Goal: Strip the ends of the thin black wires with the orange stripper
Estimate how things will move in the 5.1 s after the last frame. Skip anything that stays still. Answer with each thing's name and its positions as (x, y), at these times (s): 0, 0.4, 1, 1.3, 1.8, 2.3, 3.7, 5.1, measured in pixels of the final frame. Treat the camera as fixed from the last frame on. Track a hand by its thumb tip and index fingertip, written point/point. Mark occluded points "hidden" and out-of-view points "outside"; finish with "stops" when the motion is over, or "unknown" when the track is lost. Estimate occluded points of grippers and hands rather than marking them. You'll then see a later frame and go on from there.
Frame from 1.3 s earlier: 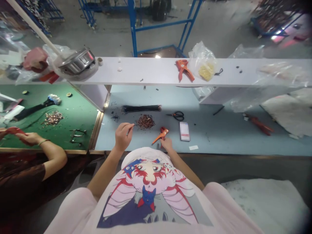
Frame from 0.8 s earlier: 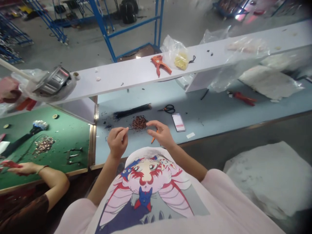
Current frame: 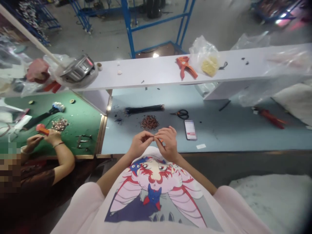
orange wire stripper: (160, 138) (160, 138) (160, 138) (160, 138) (160, 138) (160, 138) (168, 136) hidden
thin black wire: (141, 136) (127, 145) (130, 145) (129, 147) (130, 150) (131, 151) (136, 149) (137, 146)
left hand: (153, 138)/(153, 138) (150, 140)/(151, 141) (152, 140)/(151, 142) (151, 141)/(151, 143) (150, 142)/(151, 142) (152, 142)/(154, 141) (157, 147)/(158, 147) (160, 149)/(160, 149)
right hand: (156, 138)/(155, 139) (154, 139)/(153, 139) (154, 138)/(155, 141) (155, 141)/(153, 140) (154, 142)/(152, 144) (156, 141)/(159, 144) (163, 144)/(170, 150) unknown

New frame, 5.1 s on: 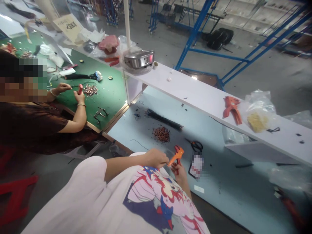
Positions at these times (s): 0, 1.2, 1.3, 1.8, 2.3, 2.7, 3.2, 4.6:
orange wire stripper: hidden (204, 156) (198, 150) (185, 148) (188, 154) (186, 154) (185, 156) (180, 156)
thin black wire: (145, 148) (145, 146) (142, 142) (154, 138) (155, 139) (155, 138) (150, 131) (148, 133)
left hand: (166, 164)/(165, 164) (165, 156)/(165, 157) (163, 149)/(164, 149) (162, 139)/(163, 139) (164, 140)/(165, 140) (166, 141)/(166, 141) (166, 143)/(167, 143) (167, 143)/(168, 142)

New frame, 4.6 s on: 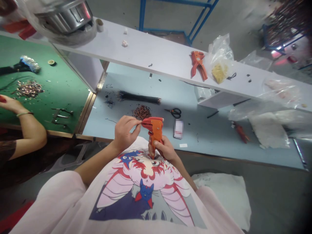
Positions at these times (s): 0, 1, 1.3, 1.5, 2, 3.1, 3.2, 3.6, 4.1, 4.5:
orange wire stripper: (155, 133) (155, 122) (154, 132) (153, 133) (150, 132) (153, 135) (153, 135) (153, 128) stops
thin black wire: (116, 122) (114, 124) (113, 124) (118, 125) (118, 126) (120, 123) (122, 121) (124, 123) (134, 125) (134, 130)
left hand: (140, 125)/(142, 123) (139, 127)/(140, 127) (139, 127)/(140, 127) (140, 127)/(142, 127) (141, 130)/(144, 129) (131, 120)/(130, 123) (133, 118)/(132, 122) (135, 120)/(133, 121) (139, 125)/(139, 125) (143, 130)/(145, 130)
right hand: (153, 142)/(150, 142) (155, 131)/(158, 126) (156, 137)/(158, 133) (154, 132)/(155, 129) (151, 128)/(147, 128) (154, 141)/(157, 135) (155, 144)/(157, 136) (154, 132)/(150, 131) (155, 131)/(144, 134) (156, 134)/(147, 138)

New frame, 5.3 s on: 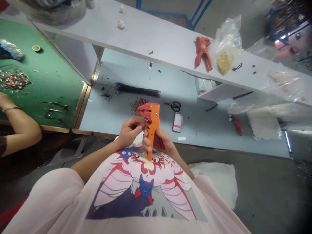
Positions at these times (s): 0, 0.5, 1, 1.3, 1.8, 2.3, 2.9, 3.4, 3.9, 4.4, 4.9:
orange wire stripper: (153, 124) (153, 124) (152, 124) (152, 124) (153, 120) (156, 117) (151, 126) (152, 128) (148, 128) (152, 125) (148, 117)
thin black wire: (136, 125) (136, 125) (136, 124) (136, 124) (136, 120) (120, 109) (102, 125) (112, 113) (123, 112) (127, 107) (119, 111)
left hand: (147, 125)/(147, 125) (146, 124)/(146, 124) (146, 123)/(146, 124) (146, 123)/(146, 124) (144, 120)/(144, 119) (126, 109)/(126, 109) (133, 121)/(131, 119) (114, 116)/(114, 118) (127, 112)/(125, 109) (132, 105)/(132, 107) (127, 109)/(129, 107)
right hand: (156, 130)/(148, 134) (154, 128)/(147, 134) (153, 126)/(147, 134) (153, 125)/(147, 135) (154, 120)/(150, 130) (154, 124)/(156, 122) (153, 132)/(156, 128) (153, 134)/(156, 131) (150, 133)/(153, 129) (151, 131)/(152, 129) (152, 123)/(141, 122)

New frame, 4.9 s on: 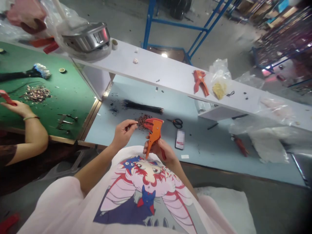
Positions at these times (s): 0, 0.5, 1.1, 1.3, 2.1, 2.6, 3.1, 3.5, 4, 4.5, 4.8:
orange wire stripper: (154, 134) (160, 140) (156, 141) (155, 141) (165, 145) (165, 143) (163, 137) (157, 141) (158, 146) stops
thin black wire: (129, 127) (133, 131) (118, 135) (125, 135) (124, 136) (126, 135) (128, 133) (129, 126) (128, 138) (132, 136) (128, 139)
left hand: (136, 125)/(137, 124) (141, 129)/(144, 128) (140, 130)/(141, 128) (138, 132)/(139, 131) (150, 135)/(151, 134) (150, 134)/(151, 133) (147, 128)/(147, 128) (141, 126)/(142, 125) (149, 137)/(151, 137) (151, 142)/(154, 141) (148, 141)/(150, 141)
right hand: (158, 140)/(148, 138) (165, 149)/(151, 146) (161, 150)/(150, 146) (160, 151)/(149, 147) (167, 156)/(157, 154) (165, 153)/(158, 154) (165, 144)/(155, 142) (158, 146)/(160, 143) (155, 138)/(151, 138) (155, 141)/(157, 146) (159, 139)/(161, 145)

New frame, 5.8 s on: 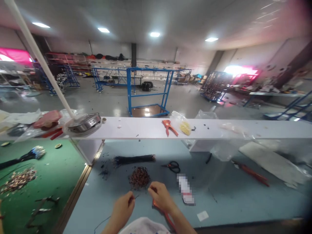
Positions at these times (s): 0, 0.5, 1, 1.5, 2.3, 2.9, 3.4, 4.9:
orange wire stripper: (162, 211) (157, 202) (159, 202) (161, 202) (149, 196) stops
thin black wire: (113, 215) (111, 219) (117, 219) (110, 215) (109, 203) (109, 205) stops
left hand: (132, 200)/(134, 202) (132, 201)/(135, 202) (138, 204)/(141, 201) (131, 194)/(133, 195) (131, 189)/(133, 186) (133, 191)/(134, 190) stops
right hand: (149, 188)/(150, 195) (159, 202)/(158, 203) unknown

